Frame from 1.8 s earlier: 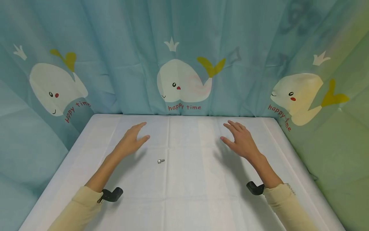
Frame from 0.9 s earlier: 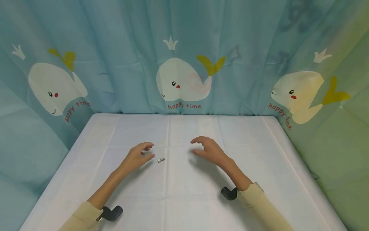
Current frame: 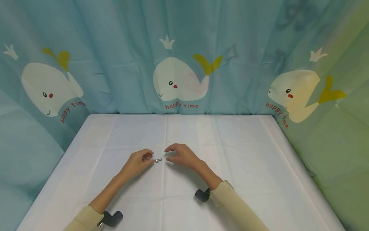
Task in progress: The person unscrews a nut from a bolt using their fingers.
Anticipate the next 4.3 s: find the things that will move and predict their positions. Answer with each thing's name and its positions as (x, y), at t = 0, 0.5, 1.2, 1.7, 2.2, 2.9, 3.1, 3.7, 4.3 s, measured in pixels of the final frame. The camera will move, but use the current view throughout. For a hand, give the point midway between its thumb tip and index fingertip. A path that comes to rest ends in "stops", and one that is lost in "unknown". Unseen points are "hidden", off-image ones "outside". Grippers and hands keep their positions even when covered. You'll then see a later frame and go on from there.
silver metal bolt: (159, 160) (159, 160) (159, 160) (159, 160) (161, 156) (169, 147) (173, 145) (186, 137) (193, 132)
small silver nut: (158, 160) (158, 160) (158, 160) (158, 160) (161, 156) (169, 147) (173, 145) (186, 137) (193, 132)
left hand: (153, 159) (154, 162) (156, 163) (156, 163) (158, 158) (168, 149) (171, 146) (184, 139) (191, 133)
right hand: (166, 156) (161, 159) (161, 160) (161, 160) (163, 156) (172, 148) (175, 146) (188, 138) (194, 131)

